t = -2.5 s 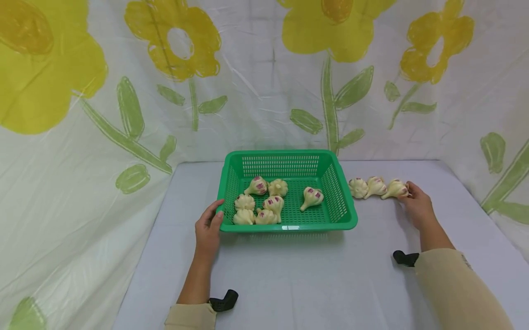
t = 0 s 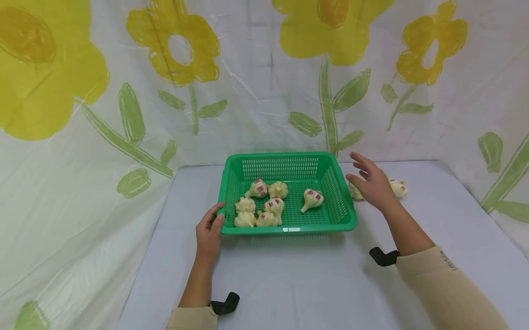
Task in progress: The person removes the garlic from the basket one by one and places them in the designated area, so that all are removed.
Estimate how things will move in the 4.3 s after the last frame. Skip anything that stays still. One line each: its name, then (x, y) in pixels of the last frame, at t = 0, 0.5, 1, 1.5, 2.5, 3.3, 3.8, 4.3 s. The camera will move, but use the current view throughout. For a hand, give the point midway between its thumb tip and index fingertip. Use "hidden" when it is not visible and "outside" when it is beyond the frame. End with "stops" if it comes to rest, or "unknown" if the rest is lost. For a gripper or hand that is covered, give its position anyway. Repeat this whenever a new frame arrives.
garlic bulb with purple marks: (312, 199) (312, 199) (310, 201) (309, 204) (306, 206) (304, 208) (303, 209) hidden
right hand: (346, 163) (307, 189) (302, 200) (302, 203) (304, 202) (303, 206) (300, 208) unknown

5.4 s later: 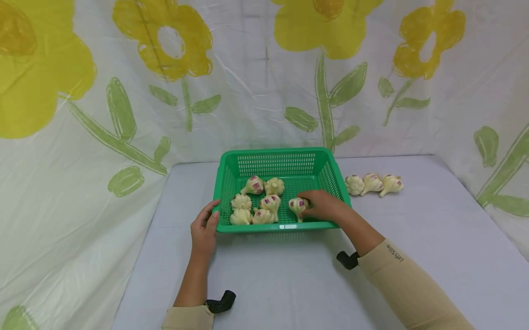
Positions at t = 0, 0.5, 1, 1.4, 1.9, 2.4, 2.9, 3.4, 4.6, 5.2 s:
garlic bulb with purple marks: (298, 206) (297, 206) (297, 204) (296, 202) (295, 202) (299, 193) (363, 160) (426, 162) (413, 188) (412, 187)
right hand: (294, 207) (293, 207) (293, 203) (294, 201) (293, 200) (297, 191) (361, 159) (425, 160) (413, 185) (413, 184)

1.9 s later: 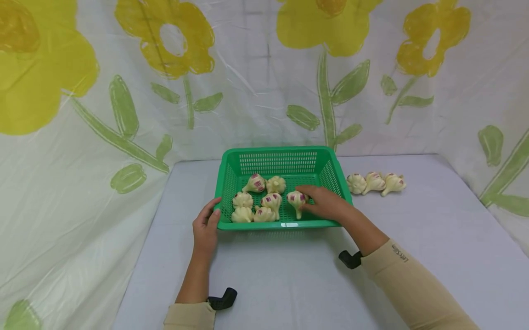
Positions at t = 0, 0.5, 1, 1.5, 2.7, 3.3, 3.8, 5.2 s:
garlic bulb with purple marks: (297, 201) (301, 191) (364, 158) (429, 161) (415, 188) stops
right hand: (295, 198) (298, 189) (363, 158) (427, 159) (416, 184) stops

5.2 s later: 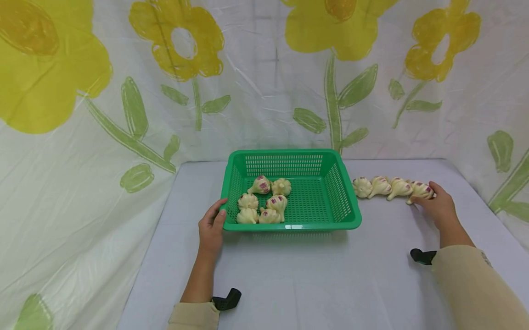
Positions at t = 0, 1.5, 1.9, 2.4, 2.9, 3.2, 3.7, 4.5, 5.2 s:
right hand: (420, 188) (376, 161) (322, 172) (279, 185) (267, 198) (267, 203) (268, 205) (273, 207) (272, 204)

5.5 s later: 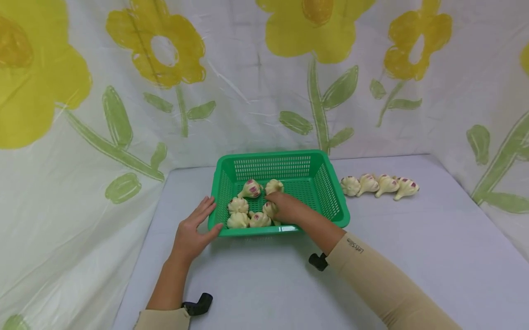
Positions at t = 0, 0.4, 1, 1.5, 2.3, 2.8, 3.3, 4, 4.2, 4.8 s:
garlic bulb with purple marks: (269, 210) (270, 210) (272, 210) (272, 210) (268, 204) (267, 196) (264, 193) (266, 188) (282, 181) (353, 174)
right hand: (265, 207) (266, 208) (267, 210) (267, 212) (264, 201) (265, 194) (261, 191) (263, 187) (281, 181) (353, 173)

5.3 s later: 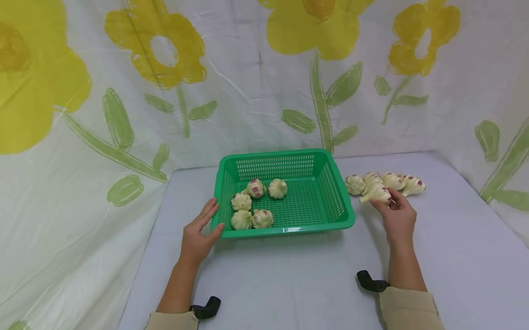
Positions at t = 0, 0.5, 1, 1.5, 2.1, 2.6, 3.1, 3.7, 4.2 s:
garlic bulb with purple marks: (376, 193) (367, 203) (365, 204) (363, 204) stops
right hand: (376, 193) (368, 200) (365, 201) (365, 201) (364, 201) (364, 201) (364, 200) (364, 200) (368, 189)

